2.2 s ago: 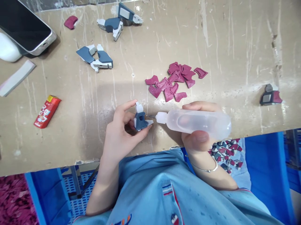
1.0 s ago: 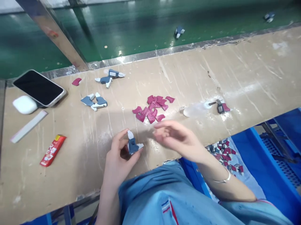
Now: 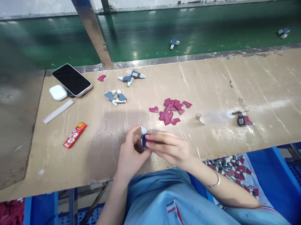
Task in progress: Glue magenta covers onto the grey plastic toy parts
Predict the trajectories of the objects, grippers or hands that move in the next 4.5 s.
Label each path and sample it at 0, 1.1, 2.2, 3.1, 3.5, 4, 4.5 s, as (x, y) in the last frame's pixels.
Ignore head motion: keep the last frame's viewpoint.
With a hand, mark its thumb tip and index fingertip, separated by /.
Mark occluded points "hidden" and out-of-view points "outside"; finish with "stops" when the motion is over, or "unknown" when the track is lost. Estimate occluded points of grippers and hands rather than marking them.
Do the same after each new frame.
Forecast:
grey plastic toy part: (144, 139) (112, 140) (138, 140) (144, 140) (142, 142) (151, 141) (153, 143)
magenta plastic cover: hidden (110, 142) (136, 141) (142, 142) (142, 144) (153, 146) (153, 149)
grey plastic toy part: (174, 43) (139, 48) (137, 75) stops
left hand: (148, 146)/(141, 127) (108, 138)/(109, 130) (138, 142)/(137, 131) (147, 144)/(144, 130) (144, 146)/(139, 131) (150, 146)/(145, 138) (155, 150)/(149, 143)
right hand: (154, 150)/(142, 147) (136, 53)/(135, 43) (142, 149)/(136, 145) (148, 147)/(143, 145) (148, 149)/(142, 142) (151, 144)/(150, 137) (156, 144)/(150, 137)

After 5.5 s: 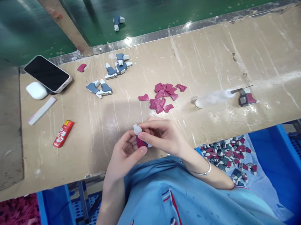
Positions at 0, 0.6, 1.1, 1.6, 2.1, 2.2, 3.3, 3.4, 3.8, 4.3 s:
grey plastic toy part: (141, 138) (133, 142) (117, 135) (104, 130) (102, 133) (108, 134) (206, 125) (226, 118) (238, 103) (238, 103)
magenta plastic cover: (141, 142) (134, 146) (116, 138) (103, 132) (100, 135) (106, 137) (206, 127) (224, 118) (241, 103) (241, 103)
grey plastic toy part: (118, 22) (118, 22) (98, 11) (90, 7) (109, 67) (110, 71) stops
grey plastic toy part: hidden outside outside outside outside outside outside outside outside (123, 24)
left hand: (149, 144)/(145, 134) (142, 144)/(139, 132) unknown
right hand: (132, 135)/(131, 136) (125, 139)/(125, 136) (79, 30)/(74, 19) (92, 22)/(88, 13) (100, 73)/(101, 67) (105, 121)/(100, 114) (213, 135)/(205, 130) (230, 123)/(224, 121) (242, 118)/(239, 112) (231, 95)/(194, 98)

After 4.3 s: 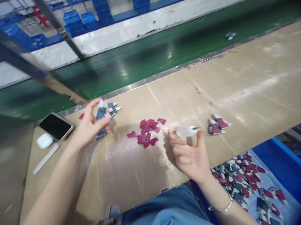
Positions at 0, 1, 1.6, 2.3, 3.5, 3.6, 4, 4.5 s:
clear plastic glue bottle: (185, 131) (141, 163) (143, 172) (144, 168) (189, 126) stops
grey plastic toy part: (102, 112) (112, 176) (113, 174) (115, 174) (113, 179) (114, 179) (114, 180) (116, 178)
grey plastic toy part: (230, 36) (230, 36) (230, 36) (230, 36) (230, 36) (230, 36) (143, 69) (116, 105)
left hand: (114, 114)/(101, 100) (130, 174)/(118, 157) (130, 176)/(119, 157) (131, 174)/(120, 156) (128, 170)/(119, 158) (128, 171)/(119, 158) (131, 174)/(122, 159) (131, 177)/(124, 160)
right hand: (199, 127)/(170, 134) (132, 172)/(136, 158) (133, 185)/(136, 167) (133, 179)/(135, 161) (204, 142)/(168, 137) (155, 146)/(149, 140) (134, 77)/(137, 70) (120, 112)/(120, 106)

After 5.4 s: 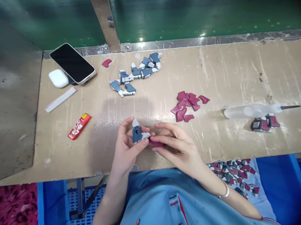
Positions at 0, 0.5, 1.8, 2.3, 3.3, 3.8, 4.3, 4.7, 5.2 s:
grey plastic toy part: (137, 133) (150, 137) (151, 137) (153, 137) (164, 139) (182, 135) (190, 136) (192, 133) (199, 128)
magenta plastic cover: (156, 143) (155, 134) (150, 139) (152, 139) (165, 145) (183, 137) (191, 137) (194, 134) (203, 134)
left hand: (149, 138)/(133, 120) (159, 143)/(147, 123) (162, 142)/(150, 125) (161, 142)/(153, 125) (168, 141)/(160, 139) (199, 147)/(175, 145) (238, 153)/(190, 148) (225, 141)/(192, 141) (181, 104)/(168, 115)
right hand: (154, 145)/(148, 141) (163, 144)/(150, 138) (160, 145)/(162, 142) (162, 144)/(170, 151) (171, 142)/(161, 137) (207, 133)/(169, 122) (200, 129)/(174, 128) (228, 130)/(186, 113) (214, 131)/(199, 121)

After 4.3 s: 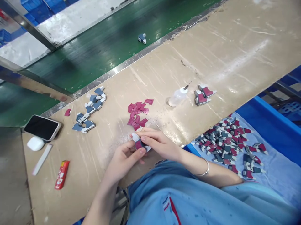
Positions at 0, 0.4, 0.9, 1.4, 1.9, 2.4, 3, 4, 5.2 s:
clear plastic glue bottle: (177, 97) (177, 97) (177, 97) (177, 97) (177, 97) (177, 97) (148, 133) (153, 144) (158, 129)
grey plastic toy part: (139, 143) (139, 140) (146, 132) (195, 115) stops
magenta plastic cover: (138, 144) (138, 141) (149, 136) (197, 115) stops
grey plastic toy part: (142, 38) (142, 38) (142, 38) (112, 48) (115, 98) (106, 159) (118, 155) (125, 151) (124, 151)
left hand: (151, 149)/(144, 153) (145, 143)/(149, 144) (122, 122)/(122, 133) (117, 51)/(111, 54) (96, 112)/(94, 106) (124, 154)/(111, 141) (131, 152)/(122, 138) (133, 156)/(123, 138) (134, 153)/(124, 138)
right hand: (137, 137)/(127, 142) (146, 132)/(129, 127) (150, 132)/(141, 128) (214, 104)/(209, 100) (142, 159)/(135, 152) (194, 100)/(166, 105) (138, 138)/(141, 131) (141, 159)/(142, 141) (153, 132)/(151, 125)

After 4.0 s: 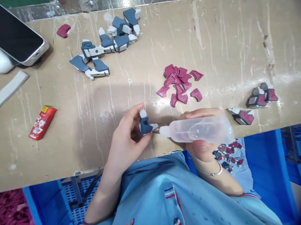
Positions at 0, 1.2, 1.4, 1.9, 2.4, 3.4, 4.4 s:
clear plastic glue bottle: (200, 130) (218, 113) (250, 76) stops
grey plastic toy part: (146, 124) (146, 124) (146, 125) (149, 127) (145, 129) (116, 125) (65, 132)
magenta plastic cover: (196, 94) (196, 94) (196, 94) (190, 93) (186, 96) (123, 127) (104, 126)
left hand: (147, 132)/(144, 106) (150, 130)/(143, 107) (149, 129)/(141, 109) (146, 128)/(138, 111) (148, 129)/(143, 109) (128, 131)/(121, 110) (97, 125)/(94, 110)
right hand: (189, 145)/(180, 120) (237, 114)/(201, 105) (243, 74)/(229, 79) (189, 95)/(183, 92) (186, 96)/(183, 103) (132, 138)/(125, 143) (96, 21)/(88, 4)

